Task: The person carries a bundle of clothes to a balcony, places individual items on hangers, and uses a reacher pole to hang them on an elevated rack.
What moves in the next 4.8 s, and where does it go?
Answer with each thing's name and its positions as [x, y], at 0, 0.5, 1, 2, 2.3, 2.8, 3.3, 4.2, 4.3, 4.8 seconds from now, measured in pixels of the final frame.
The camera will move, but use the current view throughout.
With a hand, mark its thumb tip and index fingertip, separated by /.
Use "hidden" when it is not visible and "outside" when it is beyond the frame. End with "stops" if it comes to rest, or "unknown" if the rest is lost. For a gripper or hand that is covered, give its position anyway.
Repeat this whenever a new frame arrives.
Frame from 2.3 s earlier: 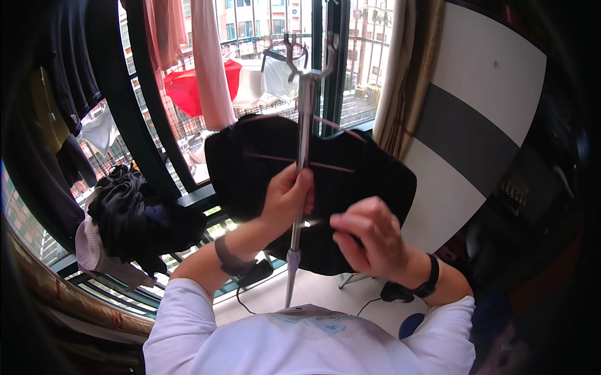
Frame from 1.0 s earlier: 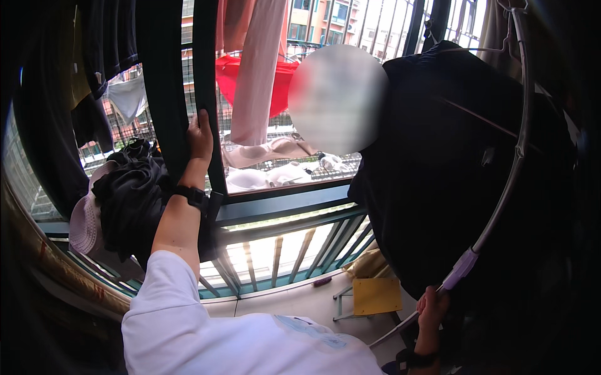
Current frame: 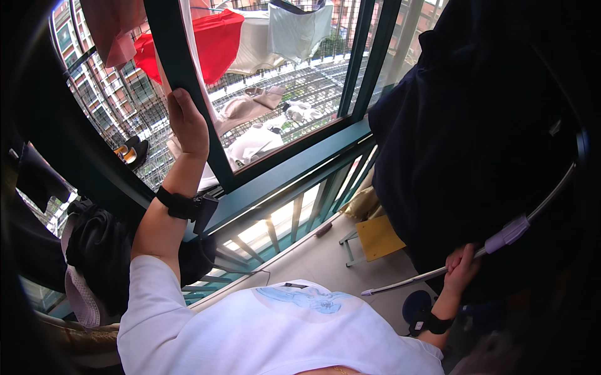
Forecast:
metal reacher pole with lilac collar: [521, 223] [518, 249] [516, 269] [501, 214] [499, 143] [448, 14] outside outside outside outside
navy shorts on a hanger: [465, 141] [494, 160] [501, 186] [485, 136] [538, 129] hidden hidden hidden hidden hidden
green-framed sliding window: [272, 84] [354, 43] [393, 49] outside stops
left hand: [177, 89]/[188, 91] [318, 48]/[303, 42] [367, 46]/[340, 34] [352, 43]/[343, 44] [417, 133]/[418, 124] [389, 215]/[396, 206] [328, 89]/[339, 110] [373, 73]/[367, 88] [375, 54]/[369, 69] [385, 35]/[378, 52]
right hand: [469, 243]/[462, 258] [465, 271]/[459, 281] [458, 284]/[453, 294] [460, 261]/[445, 268] [479, 213]/[460, 218] [460, 23]/[432, 40] outside outside outside outside

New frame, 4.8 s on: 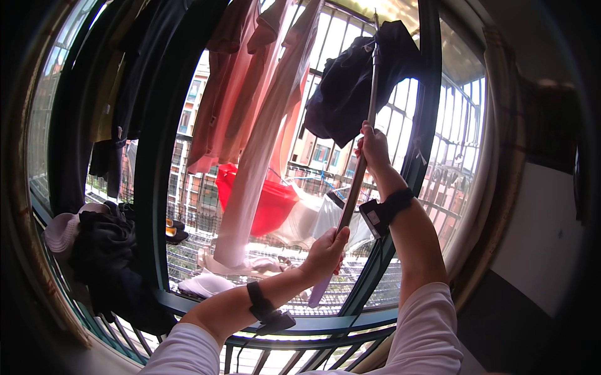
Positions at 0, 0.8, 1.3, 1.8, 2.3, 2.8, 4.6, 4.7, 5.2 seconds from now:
metal reacher pole with lilac collar: [369, 131] [349, 158] [319, 208] [149, 269] hidden hidden hidden hidden hidden
navy shorts on a hanger: [359, 80] [372, 116] [372, 116] hidden hidden hidden hidden hidden hidden
left hand: [347, 229]/[345, 243] [312, 281]/[308, 290] [268, 319]/[260, 316] outside unknown
right hand: [365, 121]/[361, 132] [343, 164]/[335, 174] [360, 142]/[323, 135] unknown

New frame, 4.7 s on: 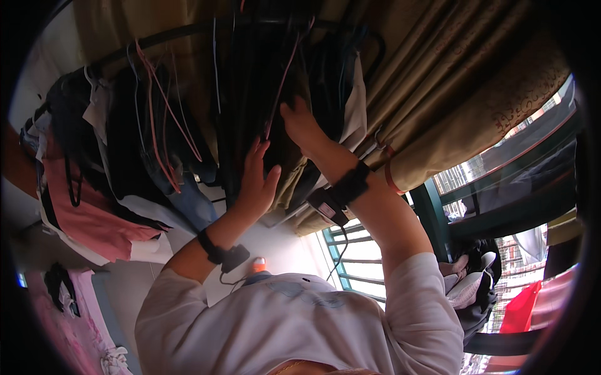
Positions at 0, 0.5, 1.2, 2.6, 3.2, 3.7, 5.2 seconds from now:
pink wire hanger: [283, 84] [296, 85] [273, 83] [453, 330] outside [438, 370] [453, 350]
black pants with white drawstring: [481, 295] [481, 295] [481, 295] [481, 295] [481, 295] [481, 295] [450, 339]
pale pink bra: [463, 289] [463, 289] [463, 289] [463, 289] [445, 268] [452, 264] [464, 310]
left hand: [280, 167]/[272, 145] [262, 164]/[253, 137] [257, 110]/[264, 138] [390, 332]/[404, 333] [469, 263]/[472, 245] [490, 256]/[488, 248] [426, 361]/[431, 363]
right hand: [281, 103]/[286, 100] [296, 79]/[286, 94] [296, 104]/[306, 92] [458, 344]/[446, 344] outside outside [446, 348]/[451, 349]

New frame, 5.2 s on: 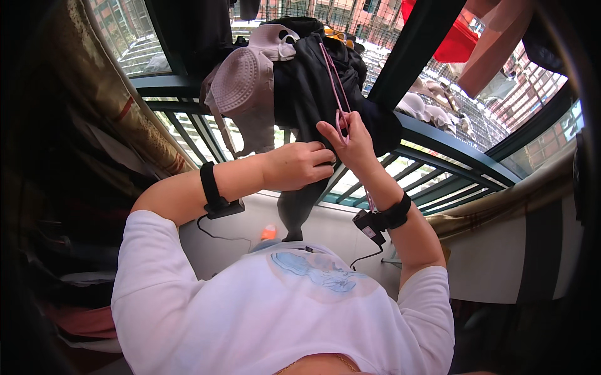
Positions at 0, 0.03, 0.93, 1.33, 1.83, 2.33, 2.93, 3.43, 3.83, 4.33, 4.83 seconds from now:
pink wire hanger: [346, 122] [340, 114] [501, 147] [429, 156] [354, 22] [337, 16] [488, 29] [482, 19] hidden hidden [560, 192]
black pants with white drawstring: [310, 117] [308, 114] [384, 98] [345, 95] [345, 95] [324, 56] [367, 78] [372, 80] [391, 89] [428, 141] [452, 238]
pale pink bra: [244, 82] [244, 82] [241, 84] [242, 75] [241, 72] [236, 74] [241, 73] [233, 60] stops
left hand: [312, 174]/[323, 170] [311, 175]/[321, 171] [254, 53]/[255, 47] [262, 40]/[270, 18] [258, 49]/[263, 45] [245, 60]/[256, 50] [248, 38]/[261, 33] [296, 118]/[311, 109] [319, 81]/[335, 73] [305, 83]/[330, 62] [313, 77]/[316, 67]
right hand: [317, 131]/[345, 125] [310, 127]/[340, 120] [487, 169]/[489, 164] [406, 167]/[419, 167] [322, 37]/[334, 30] [331, 15]/[337, 17] [453, 35]/[463, 37] [446, 21]/[455, 20] [504, 40]/[514, 42] [553, 112]/[557, 116] [567, 223]/[570, 221]

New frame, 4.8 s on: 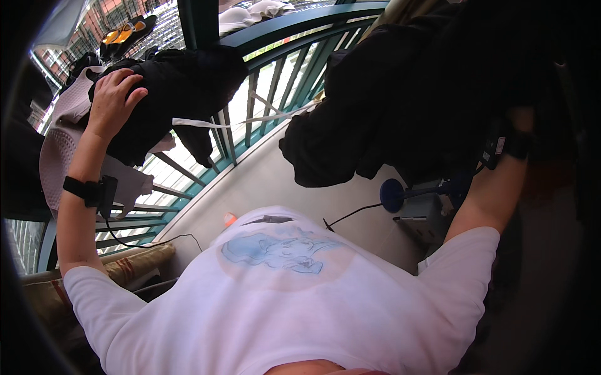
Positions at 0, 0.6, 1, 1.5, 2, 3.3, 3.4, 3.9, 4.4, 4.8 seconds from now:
pink wire hanger: [508, 26] [482, 63] [471, 123] [426, 134] [384, 158] [407, 144] [409, 144] [424, 145] [404, 167] [406, 146]
black pants with white drawstring: [404, 103] [431, 150] [389, 158] [359, 127] [345, 136] [374, 133] [373, 134] [353, 147] [322, 148] [317, 154]
left hand: [142, 90]/[135, 76] [354, 126]/[349, 132] [341, 106]/[327, 103] [404, 90]/[393, 87] [397, 81]/[389, 82] [380, 164]/[372, 122] [378, 166]/[371, 122] [295, 130]/[301, 123] [320, 87]/[316, 97] [353, 107]/[339, 107]
right hand: [530, 54]/[528, 48] [533, 124]/[531, 117] [472, 150]/[465, 146] [430, 129]/[423, 125] [372, 137]/[374, 127] [414, 115]/[411, 111] [418, 115]/[415, 111] [441, 119]/[438, 116] [404, 159]/[403, 153] [431, 160]/[419, 157]

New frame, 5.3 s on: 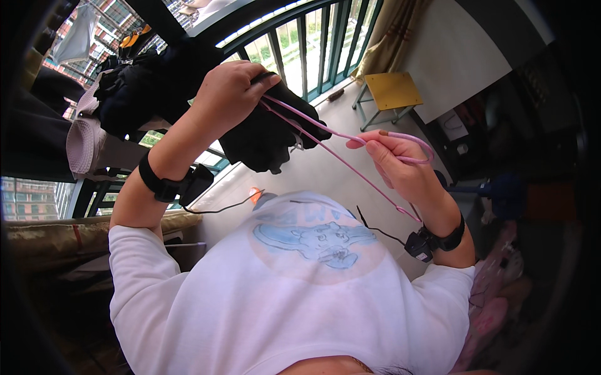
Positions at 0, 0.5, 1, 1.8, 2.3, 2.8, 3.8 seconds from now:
pink wire hanger: [343, 150] [366, 113] [387, 71] [362, 59] [361, 68] [356, 56] [316, 61]
black pants with white drawstring: [268, 127] [301, 117] [301, 107] [306, 106] [330, 118] [330, 111] [319, 129]
left hand: [272, 80]/[265, 76] [299, 59]/[306, 44] [299, 34]/[306, 20] [208, 36]/[213, 22] [206, 46]/[216, 30] [197, 40]/[206, 25] [179, 62]/[188, 48]
right hand: [368, 147]/[352, 146] [405, 100]/[383, 106] [395, 154]/[411, 136] [416, 94]/[413, 90] [445, 122]/[441, 109] [449, 120]/[441, 105] [439, 144]/[428, 120]

